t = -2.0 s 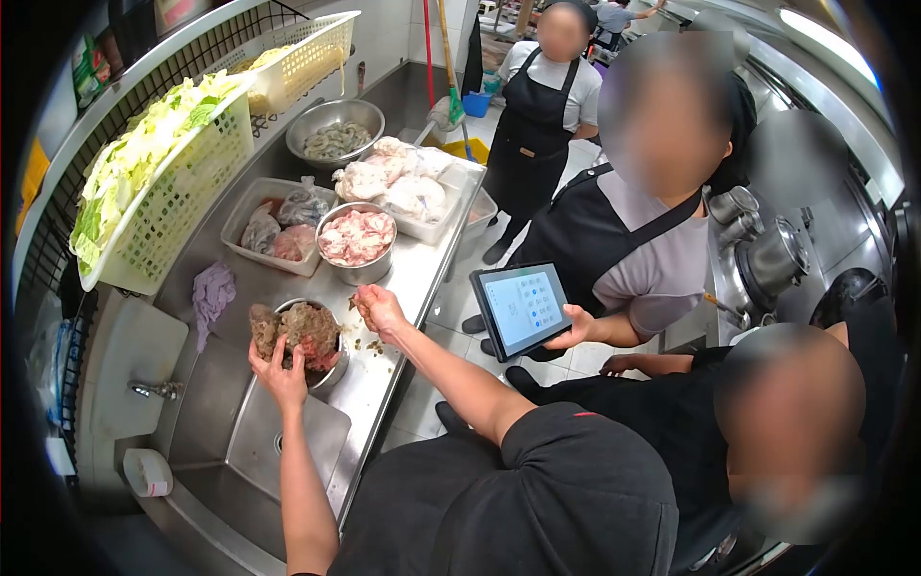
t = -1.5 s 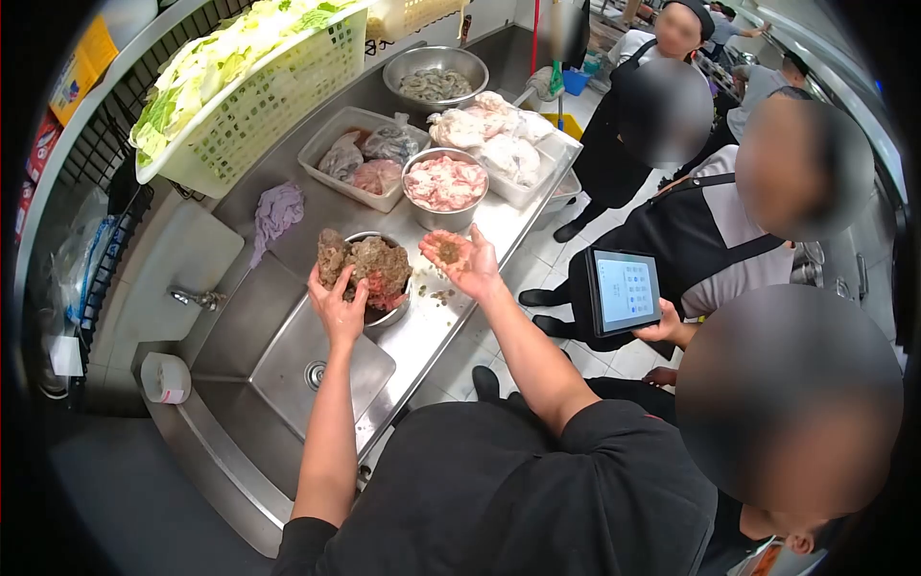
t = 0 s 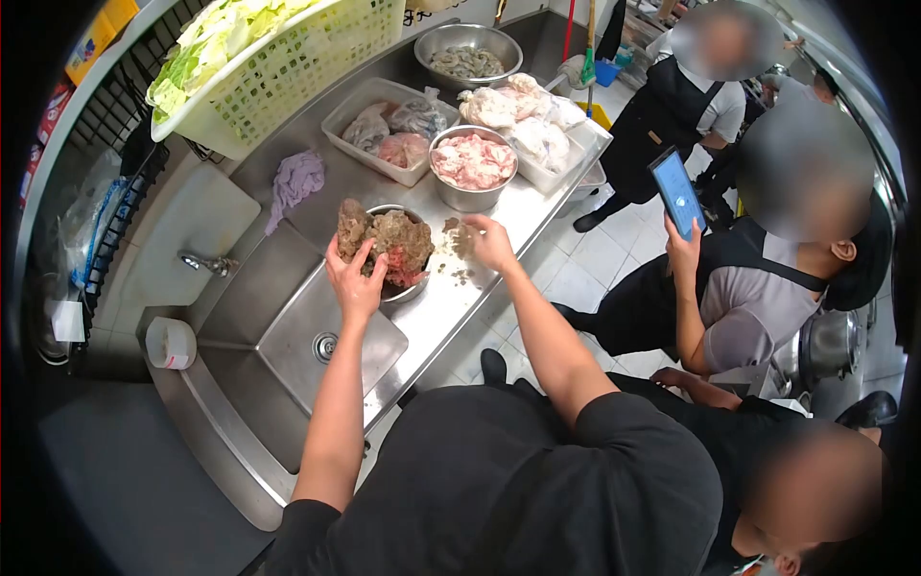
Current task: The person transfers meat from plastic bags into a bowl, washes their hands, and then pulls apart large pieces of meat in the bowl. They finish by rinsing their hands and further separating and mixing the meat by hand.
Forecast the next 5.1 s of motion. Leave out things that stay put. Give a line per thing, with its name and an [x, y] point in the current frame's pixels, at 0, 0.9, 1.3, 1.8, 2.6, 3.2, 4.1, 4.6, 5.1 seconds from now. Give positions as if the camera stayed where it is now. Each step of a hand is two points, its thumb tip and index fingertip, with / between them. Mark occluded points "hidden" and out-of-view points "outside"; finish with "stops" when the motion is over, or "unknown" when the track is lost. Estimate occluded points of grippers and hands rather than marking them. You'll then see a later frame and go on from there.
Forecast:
large brownish-red lump of raw meat: [389, 242] [377, 247] [376, 244] [383, 246] [386, 246] [387, 248] [369, 261] [384, 248] [375, 253]
left hand: [384, 257]/[372, 241] [369, 264]/[368, 242] [372, 267]/[370, 244] [374, 265]/[371, 244] [370, 267]/[370, 245] [369, 268]/[369, 245] [351, 259]/[334, 246] [348, 248]/[339, 239] [320, 271]/[314, 272]
right hand: [467, 233]/[462, 228] [379, 236]/[377, 226] [398, 245]/[396, 229] [408, 233]/[405, 225] [418, 236]/[415, 233] [473, 216]/[469, 212] [358, 234]/[343, 232] [432, 212]/[427, 203] [414, 257]/[413, 222]

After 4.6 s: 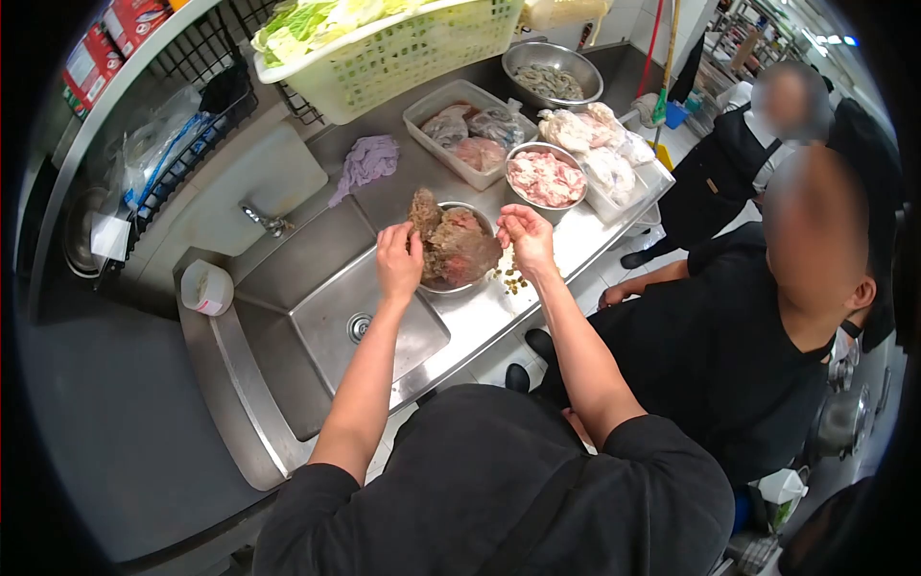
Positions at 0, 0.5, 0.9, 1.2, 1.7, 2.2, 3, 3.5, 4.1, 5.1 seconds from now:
large brownish-red lump of raw meat: [452, 242] [443, 244] [436, 239] [448, 234] [438, 232] [436, 235] [433, 233] [437, 231] [425, 236] [425, 236]
left hand: [417, 234]/[410, 224] [383, 251]/[376, 250] [429, 267]/[403, 240] [418, 263]/[403, 234] [409, 257]/[406, 235] [410, 244]/[402, 233] [399, 253]/[397, 240] [403, 263]/[405, 258] [400, 266]/[405, 265] [404, 268]/[396, 269]
right hand: [504, 218]/[501, 209] [479, 257]/[485, 224] [458, 268]/[456, 224] [478, 241]/[479, 208] [458, 245]/[456, 208] [434, 246]/[427, 221] [425, 241]/[424, 235] [427, 253]/[431, 244] [439, 240]/[441, 238] [446, 228]/[443, 224]

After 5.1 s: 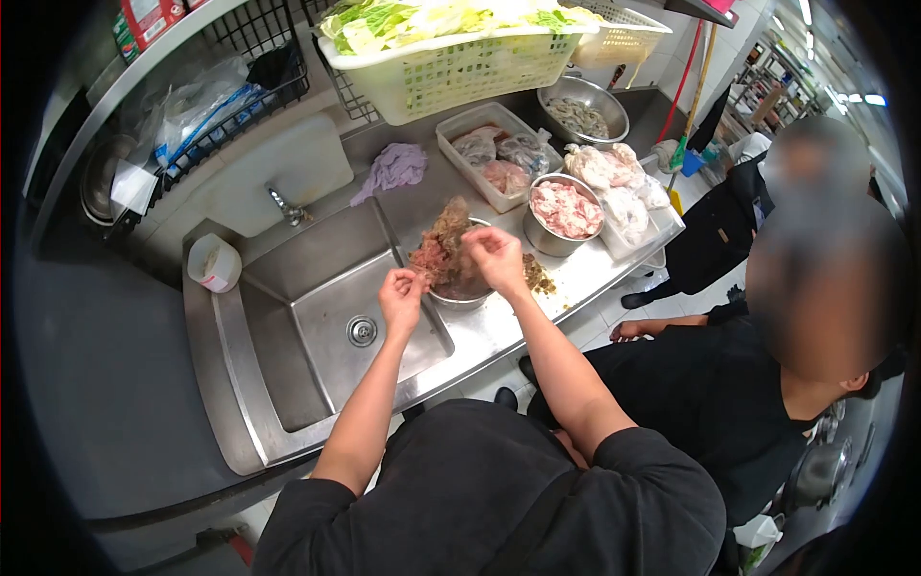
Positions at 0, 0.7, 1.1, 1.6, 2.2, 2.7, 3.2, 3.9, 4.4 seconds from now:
large brownish-red lump of raw meat: [446, 248] [465, 252] [465, 252] [465, 252] [465, 252] [465, 252] [464, 252] [461, 254] [469, 245]
left hand: [421, 275]/[414, 276] [350, 337]/[342, 327] [297, 200]/[296, 200] [324, 250]/[337, 248] [327, 226]/[332, 227] [303, 189]/[304, 195] [458, 226]/[448, 198] [450, 241]/[452, 204] [452, 223]/[445, 196]
right hand: [470, 242]/[468, 239] [422, 304]/[415, 293] [370, 317]/[373, 315] [313, 221]/[312, 228] [393, 348]/[395, 345] [477, 320]/[472, 325] [472, 284]/[496, 231] [477, 286]/[471, 248] [489, 250]/[500, 210]

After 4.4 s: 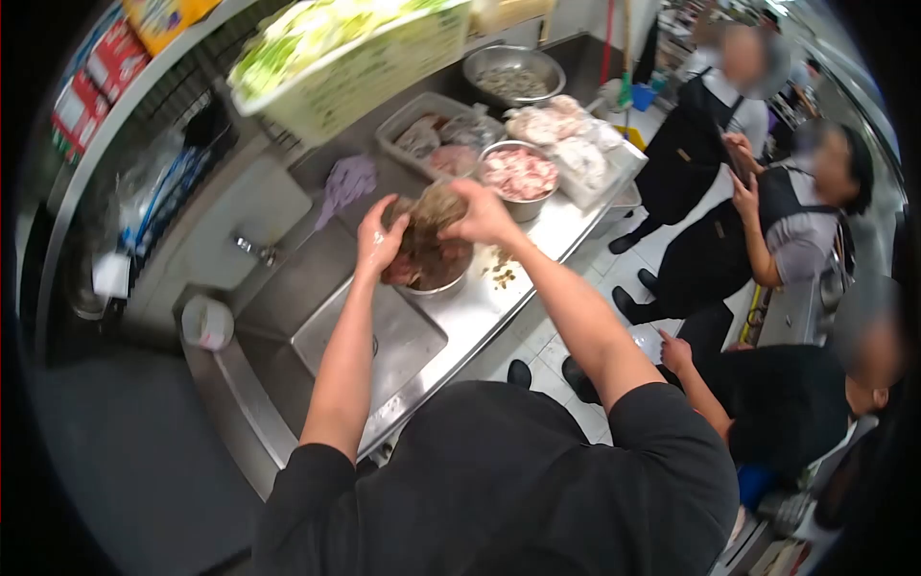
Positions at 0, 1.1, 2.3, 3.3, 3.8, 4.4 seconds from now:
left hand: [406, 219]/[392, 195] [419, 235]/[406, 227] [412, 275]/[409, 247] [421, 272]/[414, 249] [414, 260]/[411, 252] [349, 329]/[348, 328]
right hand: [446, 233]/[446, 193] [424, 257]/[438, 223] [424, 279]/[414, 246] [434, 255]/[429, 255] [496, 236]/[491, 230] [457, 283]/[451, 276]

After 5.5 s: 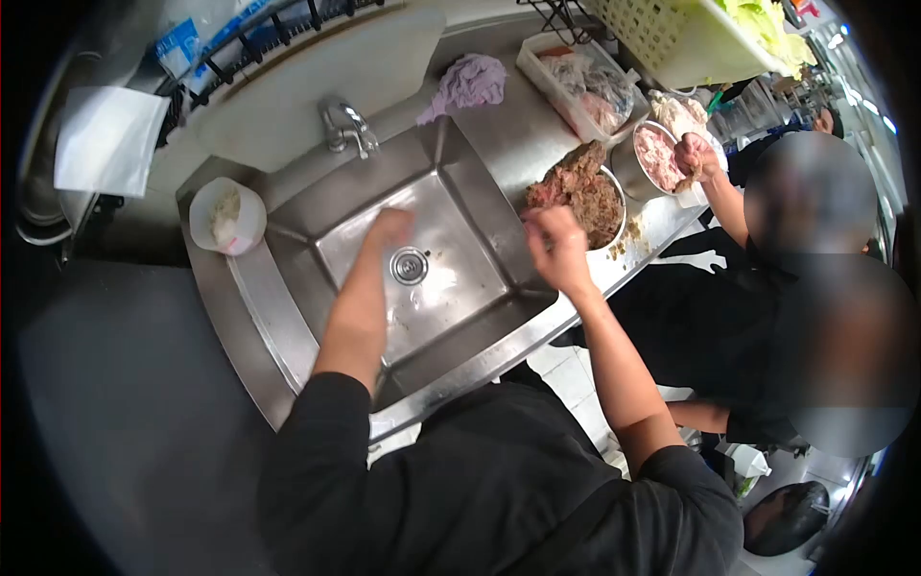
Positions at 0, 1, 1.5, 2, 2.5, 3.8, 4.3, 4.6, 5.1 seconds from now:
left hand: [406, 198]/[408, 210] [379, 145]/[379, 149] [367, 106]/[362, 128] [476, 202]/[459, 192] [590, 225]/[565, 172] [591, 213]/[604, 174] [594, 196]/[600, 177] [597, 197]/[599, 188] [598, 197]/[599, 190]
right hand: [535, 226]/[532, 217] [443, 243]/[445, 244] [476, 285]/[475, 283] [598, 205]/[606, 194] [594, 205]/[614, 159] [601, 212]/[606, 174] [613, 217]/[628, 185] [613, 222]/[629, 189] [608, 222]/[624, 195]

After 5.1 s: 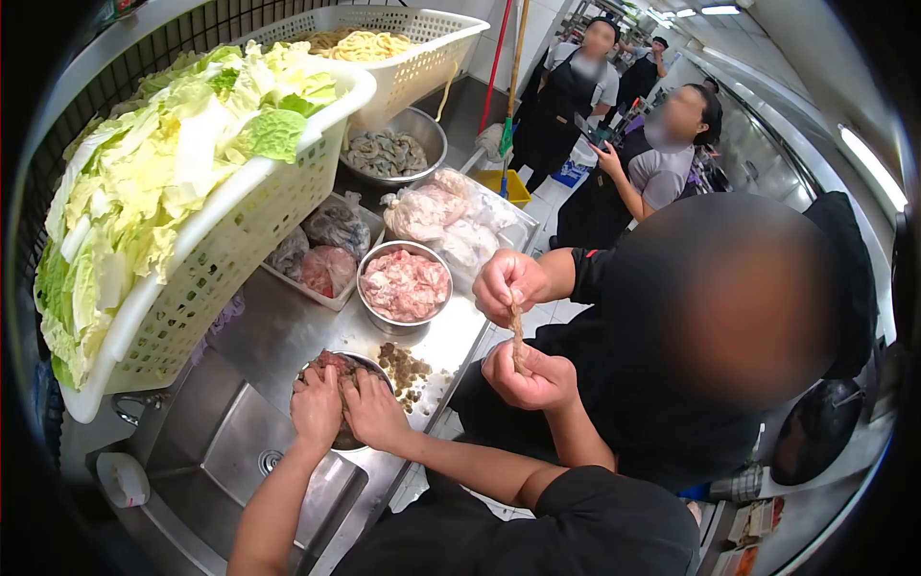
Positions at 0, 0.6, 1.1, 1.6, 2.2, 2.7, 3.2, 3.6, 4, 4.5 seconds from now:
large brownish-red lump of raw meat: [341, 392] [332, 375] [332, 364] [327, 369] [332, 366] [337, 368] [337, 366] [330, 363] [338, 365] [336, 369]
left hand: [330, 387]/[326, 381] [326, 373]/[321, 366] [344, 405]/[323, 365] [343, 406]/[324, 374] [342, 396]/[319, 371] [355, 408]/[334, 385] [349, 410]/[339, 398] [355, 409]/[335, 385] [341, 393]/[320, 376] [322, 388]/[313, 370]
right hand: [347, 411]/[347, 376] [345, 399]/[348, 376] [341, 394]/[349, 359] [327, 392]/[339, 366] [325, 365]/[345, 365] [346, 363]/[351, 346] [353, 341]/[355, 335] [355, 318]/[340, 327] [380, 327]/[372, 322] [343, 398]/[336, 371]

